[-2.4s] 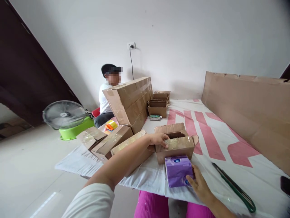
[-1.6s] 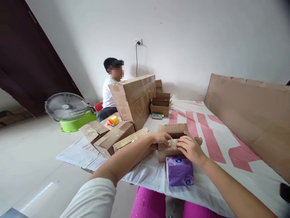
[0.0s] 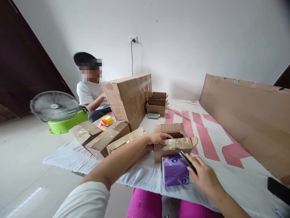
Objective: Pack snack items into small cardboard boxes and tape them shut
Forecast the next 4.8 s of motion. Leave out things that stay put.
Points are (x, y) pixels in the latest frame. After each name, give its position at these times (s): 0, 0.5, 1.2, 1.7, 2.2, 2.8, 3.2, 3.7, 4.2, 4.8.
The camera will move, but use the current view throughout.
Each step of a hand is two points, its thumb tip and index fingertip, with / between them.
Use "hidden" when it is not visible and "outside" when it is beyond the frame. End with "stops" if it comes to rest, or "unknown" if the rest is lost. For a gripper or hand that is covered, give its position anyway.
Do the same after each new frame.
green utility knife: (187, 160) (186, 160) (180, 157) (183, 161) (189, 159) (185, 159) (184, 158) (185, 159) (199, 164) (207, 170)
left hand: (168, 148)/(174, 141) (168, 147)/(174, 140) (170, 148)/(176, 140) (168, 147)/(173, 144) (169, 148)/(177, 139) (167, 146)/(171, 142) (175, 152)/(172, 145) (171, 147)/(171, 148) unknown
right hand: (190, 166)/(186, 154) (189, 165)/(185, 153) (182, 162)/(179, 152) (185, 166)/(181, 154) (193, 165)/(189, 153) (187, 164)/(184, 153) (184, 164)/(183, 153) (187, 164)/(183, 153) (199, 168)/(198, 157) (186, 160)/(181, 150)

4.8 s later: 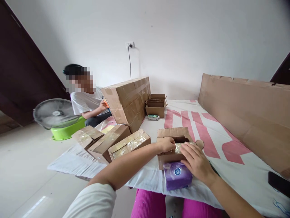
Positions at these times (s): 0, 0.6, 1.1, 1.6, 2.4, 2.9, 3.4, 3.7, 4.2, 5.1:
small open cardboard box: (177, 147) (178, 141) (177, 143) (181, 143) (179, 144) (179, 144) (179, 144) (179, 144) (172, 136) (152, 111)
purple tissue pack: (178, 175) (178, 175) (178, 175) (178, 175) (178, 175) (178, 175) (178, 175) (178, 175) (178, 175) (176, 146)
green utility knife: (207, 168) (215, 173) stops
left hand: (174, 148)/(174, 149) (169, 148)/(172, 149) (167, 147)/(167, 148) (164, 140)/(161, 138) (154, 172)/(155, 174) (159, 176)/(159, 173) (158, 172)/(157, 169) (160, 162)/(158, 158) (162, 167)/(161, 164) unknown
right hand: (185, 159)/(180, 149) (179, 155)/(175, 151) (181, 155)/(176, 153) (180, 156)/(178, 149) unknown

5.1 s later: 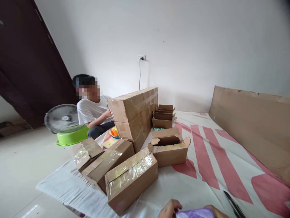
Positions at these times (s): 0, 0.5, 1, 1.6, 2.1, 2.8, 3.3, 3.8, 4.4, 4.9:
purple tissue pack: (193, 180) (192, 158) (166, 153) (158, 137) stops
green utility knife: (234, 206) (234, 206) hidden hidden hidden hidden (241, 210) (181, 201) outside outside
small taped cardboard box: (131, 179) (131, 179) (131, 179) (131, 179) (133, 179) (196, 211) (198, 214) (193, 214) (198, 214) (200, 214)

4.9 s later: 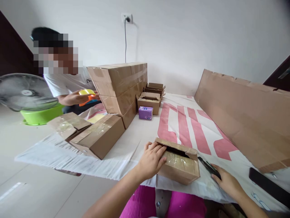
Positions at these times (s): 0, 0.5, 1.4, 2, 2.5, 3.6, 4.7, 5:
green utility knife: (210, 168) (221, 176) stops
left hand: (166, 157)/(168, 149) (165, 160)/(168, 150) (166, 160)/(168, 150) (169, 163)/(170, 150) (173, 171)/(169, 150) (164, 149)/(165, 152) stops
right hand: (213, 172)/(211, 164) (181, 160)/(175, 158) (180, 156)/(176, 160) (187, 172)/(184, 177) (197, 159)/(194, 161) (179, 148)/(178, 151) (188, 135)/(188, 135) (203, 136)/(202, 137)

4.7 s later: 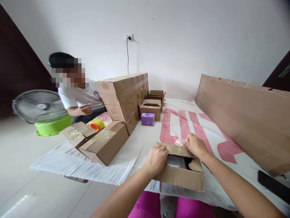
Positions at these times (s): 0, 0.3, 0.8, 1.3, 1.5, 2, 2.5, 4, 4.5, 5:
small taped cardboard box: (179, 167) (180, 165) (182, 164) (182, 165) (181, 164) (179, 164) (178, 163) (183, 161) (179, 161) (179, 161)
left hand: (164, 154)/(165, 158) (164, 153)/(165, 157) (165, 152)/(164, 157) (164, 153)/(165, 156) (163, 151)/(162, 152) (169, 163)/(168, 150) (150, 153)/(151, 148) (165, 164)/(165, 152) (164, 164)/(159, 162) (165, 165)/(161, 160)
right hand: (189, 138)/(188, 138) (204, 138)/(203, 139) (264, 192)/(256, 183) (250, 203)/(246, 199) (249, 202)/(246, 201) (245, 197)/(242, 192) (247, 189)/(242, 189) (173, 171)/(170, 165) (202, 161)/(196, 159) (200, 164)/(198, 160)

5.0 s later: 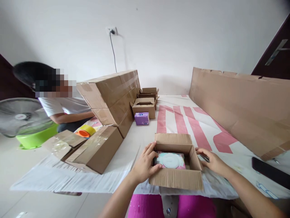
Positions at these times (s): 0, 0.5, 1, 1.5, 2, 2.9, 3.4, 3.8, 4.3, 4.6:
small taped cardboard box: (176, 162) (176, 161) (176, 157) (142, 122) (143, 118) stops
pink wet wipes pack: (171, 161) (168, 161) (166, 157) (179, 149) (180, 160) (158, 152) (152, 135) (150, 132) stops
left hand: (162, 166)/(158, 160) (164, 182)/(156, 165) (159, 174)/(151, 167) (134, 131)/(135, 127) (172, 165)/(171, 157) (152, 163)/(148, 155) (151, 139)/(155, 132) (147, 134)/(149, 128) (146, 135)/(149, 127) (147, 138)/(148, 128)
right hand: (198, 159)/(196, 155) (179, 165)/(174, 156) (176, 161)/(172, 153) (190, 156)/(187, 148) (186, 172)/(194, 158) (167, 161)/(168, 148) (169, 158)/(168, 148) (168, 158)/(167, 151) (168, 159)/(166, 155) (168, 159)/(166, 155)

